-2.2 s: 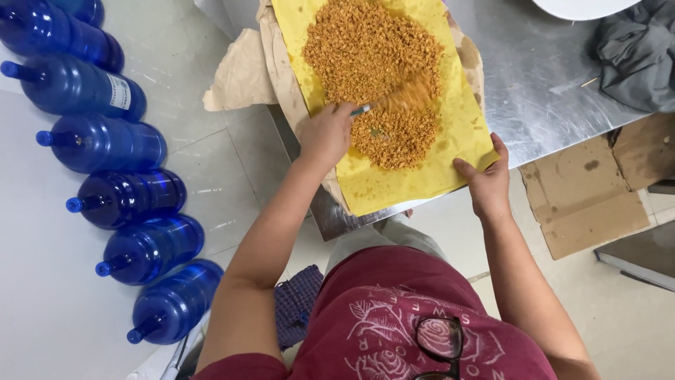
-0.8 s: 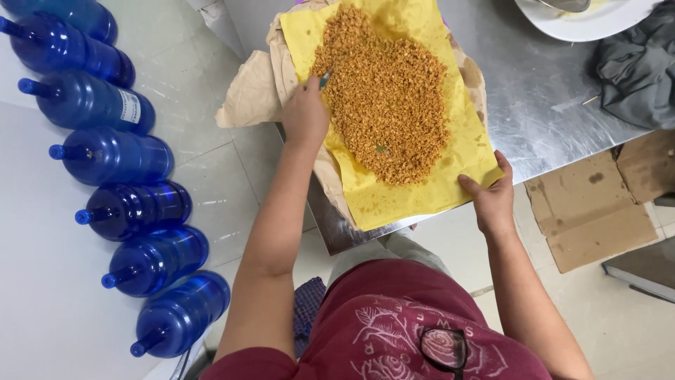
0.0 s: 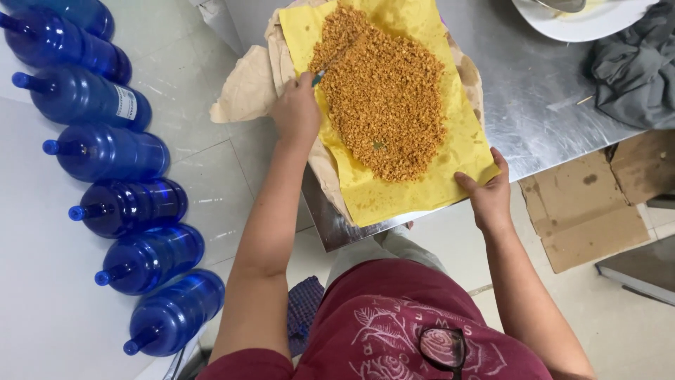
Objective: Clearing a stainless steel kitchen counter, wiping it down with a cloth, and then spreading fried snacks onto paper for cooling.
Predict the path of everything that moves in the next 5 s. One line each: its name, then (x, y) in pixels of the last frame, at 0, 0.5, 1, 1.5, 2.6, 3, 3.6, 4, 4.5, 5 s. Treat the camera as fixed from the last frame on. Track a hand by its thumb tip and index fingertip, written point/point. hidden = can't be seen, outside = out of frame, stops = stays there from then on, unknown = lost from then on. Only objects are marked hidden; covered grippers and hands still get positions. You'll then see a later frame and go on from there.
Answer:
green-handled serrated knife: (325, 70) (356, 84) (366, 60) (367, 46) (331, 112) (331, 126) (353, 126) (376, 154) (331, 118) (383, 121)
left hand: (306, 90)/(310, 78) (340, 105)/(342, 97) (352, 72)/(358, 64) (349, 58)/(354, 54) (315, 130)/(318, 121) (313, 144)/(317, 135) (339, 141)/(343, 132) (354, 167)/(362, 156) (314, 141)/(318, 130) (362, 139)/(366, 127)
right hand: (457, 174)/(494, 150) (457, 173)/(495, 148) (460, 173)/(495, 149) (461, 172)/(494, 149) (460, 174)/(494, 148) (464, 174)/(498, 151) (444, 189)/(476, 165) (444, 188)/(469, 169) (445, 185)/(471, 168) (469, 172)/(510, 157)

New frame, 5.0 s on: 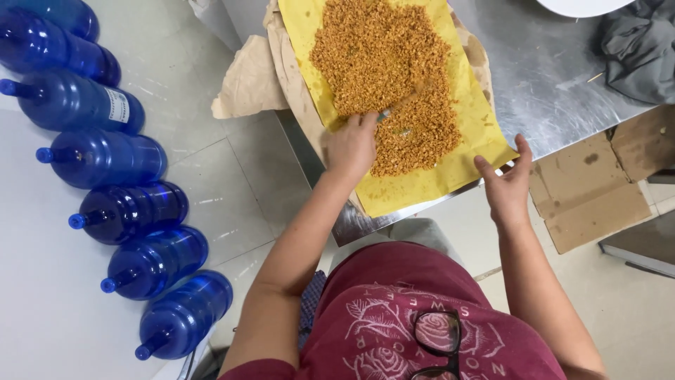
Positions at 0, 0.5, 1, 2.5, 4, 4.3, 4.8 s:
green-handled serrated knife: (389, 110) (342, 117) (349, 124) (367, 136) (362, 110) (373, 110) (507, 39)
yellow paper sheet with fried snacks: (392, 93) (382, 98) (373, 94) (365, 107) (386, 84) (383, 88) (379, 88)
left hand: (368, 130)/(372, 117) (330, 152)/(326, 139) (347, 162)/(342, 152) (365, 169)/(359, 159) (365, 148)/(360, 137) (365, 139)/(359, 127) (482, 81)/(479, 66)
right hand: (479, 158)/(521, 140) (475, 80)/(490, 52) (452, 66)/(453, 50) (421, 71)/(409, 71) (445, 62)/(445, 61) (476, 80)/(478, 84) (621, 74)/(651, 44)

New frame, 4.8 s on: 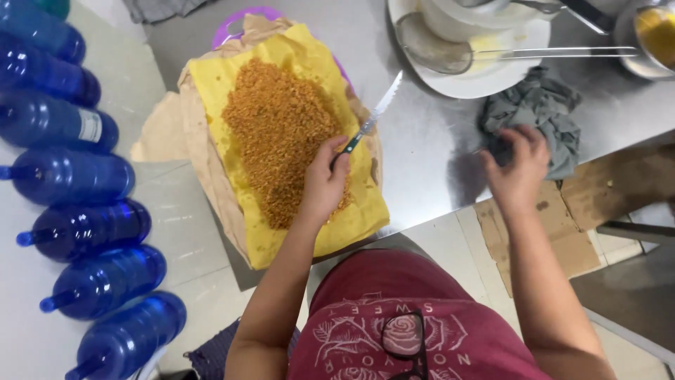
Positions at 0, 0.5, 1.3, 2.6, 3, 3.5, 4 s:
green-handled serrated knife: (368, 122) (434, 123) (427, 117) hidden hidden hidden hidden
crumpled dark grey cloth: (530, 120) (511, 126) (492, 136) hidden hidden hidden hidden
left hand: (344, 158)/(346, 143) (416, 147)/(416, 141) (484, 162)/(483, 160) (55, 276)/(55, 260) (83, 286)/(76, 275) outside outside
right hand: (482, 156)/(501, 133) (489, 142)/(516, 139) (475, 169)/(485, 160) (90, 192)/(55, 161) (9, 124)/outside outside outside

